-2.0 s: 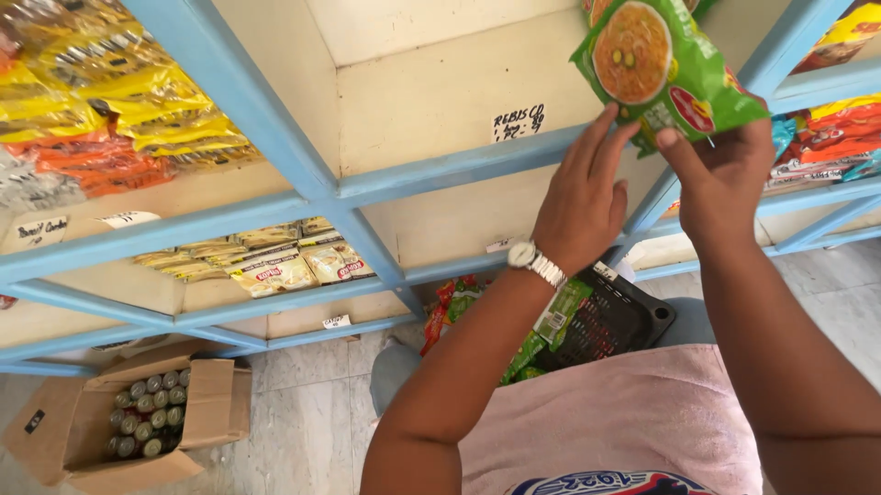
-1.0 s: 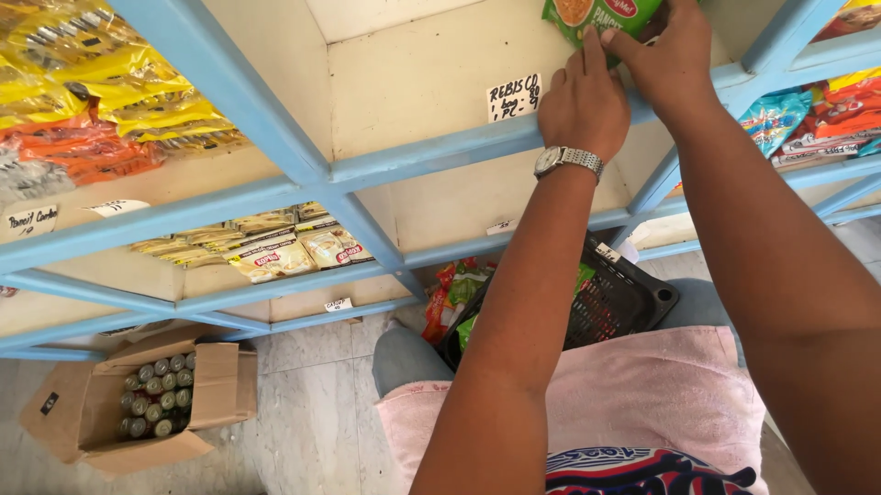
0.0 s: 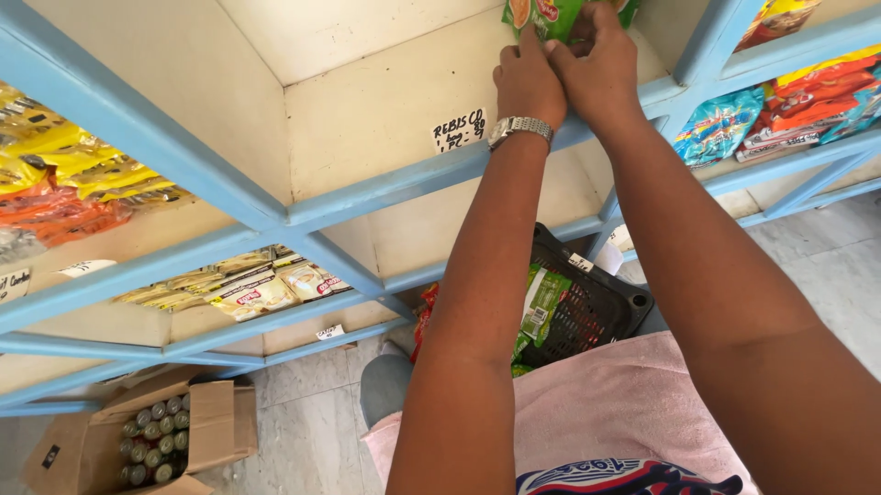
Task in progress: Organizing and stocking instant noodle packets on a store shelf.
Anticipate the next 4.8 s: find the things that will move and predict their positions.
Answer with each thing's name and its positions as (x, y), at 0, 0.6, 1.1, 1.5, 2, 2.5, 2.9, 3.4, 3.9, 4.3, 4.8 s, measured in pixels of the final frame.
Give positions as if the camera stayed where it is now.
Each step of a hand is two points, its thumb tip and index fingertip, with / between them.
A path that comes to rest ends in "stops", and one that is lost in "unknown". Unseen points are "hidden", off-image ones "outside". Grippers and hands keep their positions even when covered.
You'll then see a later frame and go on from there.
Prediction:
green pancit canton noodle packet: (545, 16) (540, 41) (533, 31) (524, 18) (530, 8) (526, 26) hidden hidden hidden hidden hidden
green pancit canton noodle packet: (544, 304) (544, 304) (544, 304) (544, 304) (544, 304) (544, 304) (544, 304) (544, 304) (544, 304) (544, 304) (510, 273)
left hand: (551, 50)/(529, 21) (545, 52)/(522, 25) (549, 49)/(528, 12) (553, 56)/(520, 5) (551, 58)/(517, 12) (557, 63)/(533, 12) (536, 122)/(536, 78) (517, 147)/(534, 93) (530, 178)/(544, 131) (505, 320)/(492, 278) (496, 326)/(484, 290)
right hand: (549, 44)/(572, 12) (551, 41)/(561, 31) (548, 46)/(549, 26) (546, 51)/(544, 17) (548, 50)/(546, 28) (566, 63)/(560, 46) (552, 99)/(549, 84) (551, 107)/(540, 91) (559, 148)/(570, 120) (542, 266)/(540, 237) (526, 294)/(519, 258)

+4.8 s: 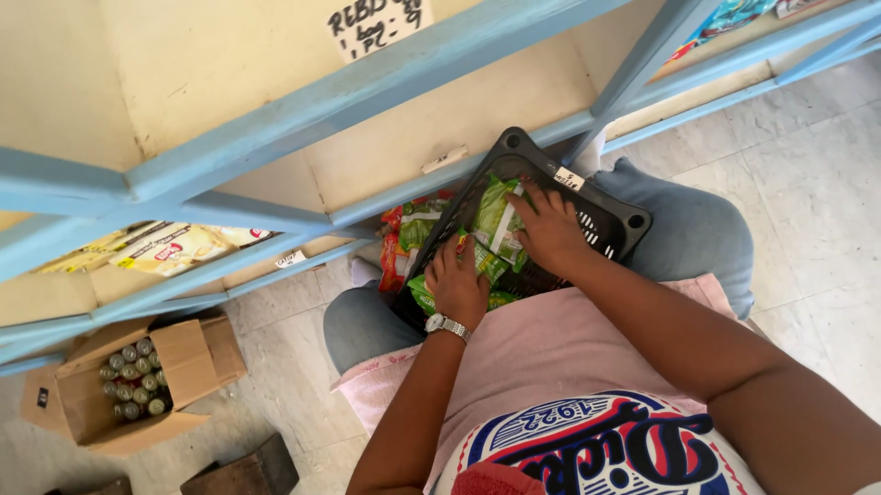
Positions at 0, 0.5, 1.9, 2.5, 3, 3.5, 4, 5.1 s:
green pancit canton noodle packet: (500, 224) (505, 246) (527, 270) (497, 254) (503, 249) (525, 250) (550, 256) outside
left hand: (485, 277)/(470, 238) (492, 265)/(471, 225) (558, 299)/(490, 238) (474, 268)/(446, 233) (457, 251)/(452, 231) (459, 257)/(452, 242) (476, 244)/(462, 222) (667, 171)/(644, 31)
right hand: (518, 239)/(510, 198) (518, 241)/(512, 213) (512, 252)/(509, 243) (516, 243)/(513, 210) (530, 241)/(520, 224) (552, 245)/(548, 224) (573, 258)/(570, 229) (724, 35)/outside

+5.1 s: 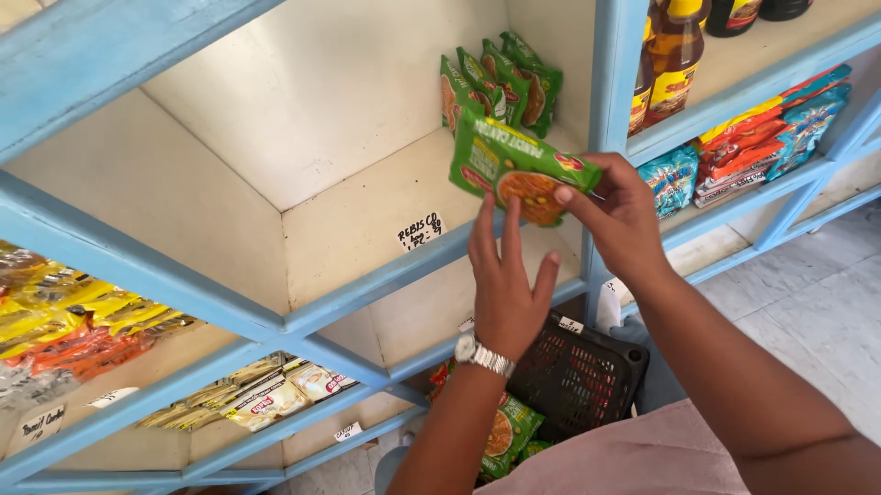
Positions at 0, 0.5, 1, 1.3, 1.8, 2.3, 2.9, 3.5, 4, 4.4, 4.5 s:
green pancit canton noodle packet: (523, 170) (456, 138) (432, 125) (414, 108) (409, 125) (435, 127) (445, 120) (442, 119) stops
left hand: (553, 255)/(510, 197) (518, 210)/(455, 164) (449, 192)/(442, 164) (418, 173)/(413, 149) (424, 160)/(393, 132) (430, 160)/(426, 136) (441, 171)/(438, 135) (442, 174)/(442, 132) (444, 176)/(445, 130) (384, 155)/(364, 117) (373, 154)/(349, 114)
right hand: (562, 194)/(572, 170) (494, 217)/(494, 173) (501, 211)/(487, 185) (492, 168)/(478, 143) (454, 182)/(437, 142) (455, 175)/(448, 150) (468, 160)/(463, 135) (474, 162)/(468, 111) (470, 169)/(449, 125) (466, 155)/(473, 105) (469, 153)/(478, 105)

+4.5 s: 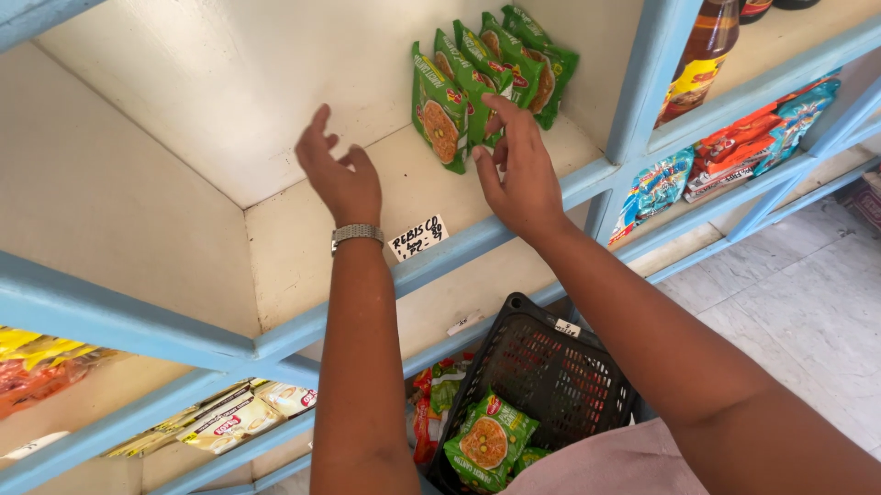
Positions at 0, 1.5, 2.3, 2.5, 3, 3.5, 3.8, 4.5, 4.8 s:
green pancit canton noodle packet: (490, 441) (482, 413) (490, 411) (487, 410) (494, 399) (487, 385) (481, 386) (487, 354) (482, 271)
left hand: (353, 153)/(324, 106) (474, 432)/(453, 410) (492, 432)/(478, 400) (476, 431)/(460, 409) (472, 435)/(452, 414) (464, 409)/(458, 412) (453, 402)/(450, 402) (438, 375)/(430, 364) (408, 289)/(399, 278)
right hand: (477, 154)/(490, 98) (515, 395)/(492, 365) (521, 401)/(507, 377) (517, 395)/(512, 377) (514, 378)/(518, 369) (522, 365)/(523, 355) (533, 386)/(535, 373) (544, 369)/(531, 339) (547, 291)/(542, 265)

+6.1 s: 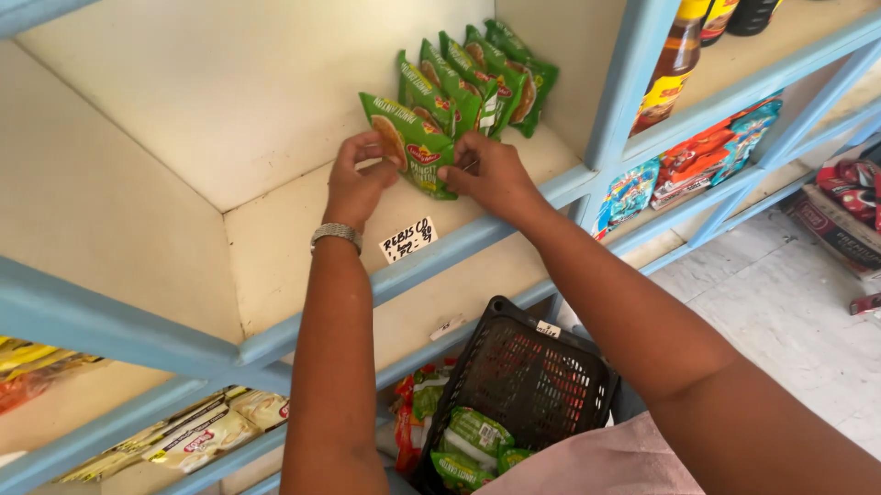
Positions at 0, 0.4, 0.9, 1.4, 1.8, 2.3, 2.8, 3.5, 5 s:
green pancit canton noodle packet: (410, 144) (395, 143) (396, 139) (406, 133) (408, 132) (407, 131) (431, 141) stops
green pancit canton noodle packet: (478, 435) (478, 435) (478, 435) (478, 435) (478, 435) (478, 435) (478, 435) (478, 435) (494, 415)
left hand: (396, 162)/(378, 135) (416, 187)/(384, 128) (396, 175)/(375, 136) (411, 187)/(390, 129) (416, 191)/(393, 130) (415, 188)/(393, 126) (366, 172)/(341, 124) (465, 394)/(468, 377) (503, 433)/(489, 419)
right hand: (441, 176)/(459, 169) (435, 186)/(433, 164) (429, 219)/(415, 157) (430, 217)/(414, 154) (432, 214)/(419, 156) (435, 204)/(428, 165) (448, 186)/(448, 174) (487, 286)/(485, 249) (526, 425)/(506, 387)

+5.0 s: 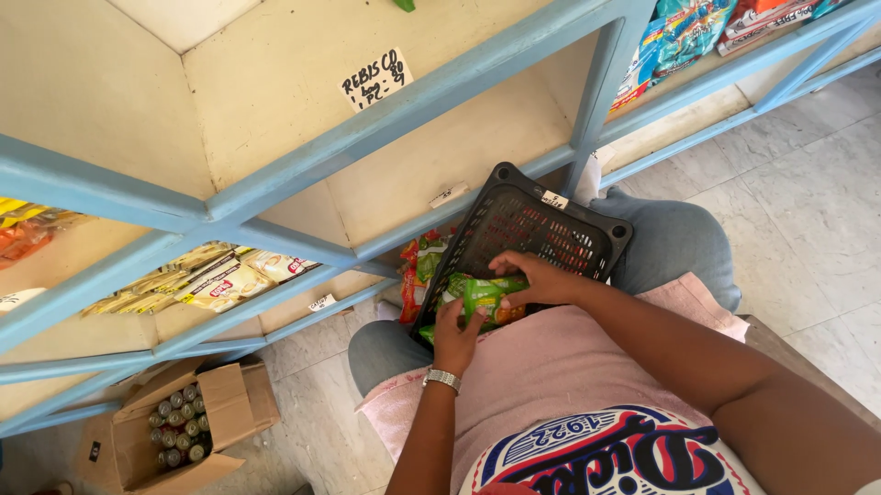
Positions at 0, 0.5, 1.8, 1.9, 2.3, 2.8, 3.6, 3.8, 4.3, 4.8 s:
green pancit canton noodle packet: (485, 297) (484, 288) (485, 274) (481, 268) (432, 216) (376, 171) outside outside outside outside
left hand: (483, 310)/(472, 297) (454, 297)/(458, 287) (455, 295)/(451, 280) (449, 292)/(444, 270) (396, 241)/(384, 207) (347, 185)/(331, 150) (279, 19)/(294, 7) (287, 14)/(298, 7) (374, 23)/(354, 22) (374, 7)/(365, 7)
right hand: (505, 305)/(493, 269) (509, 264)/(501, 251) (526, 247)/(523, 236) (525, 243)/(519, 230) (517, 173)/(516, 169) (491, 128)/(493, 121) outside (389, 20)/outside (403, 25)/outside (395, 41)/outside

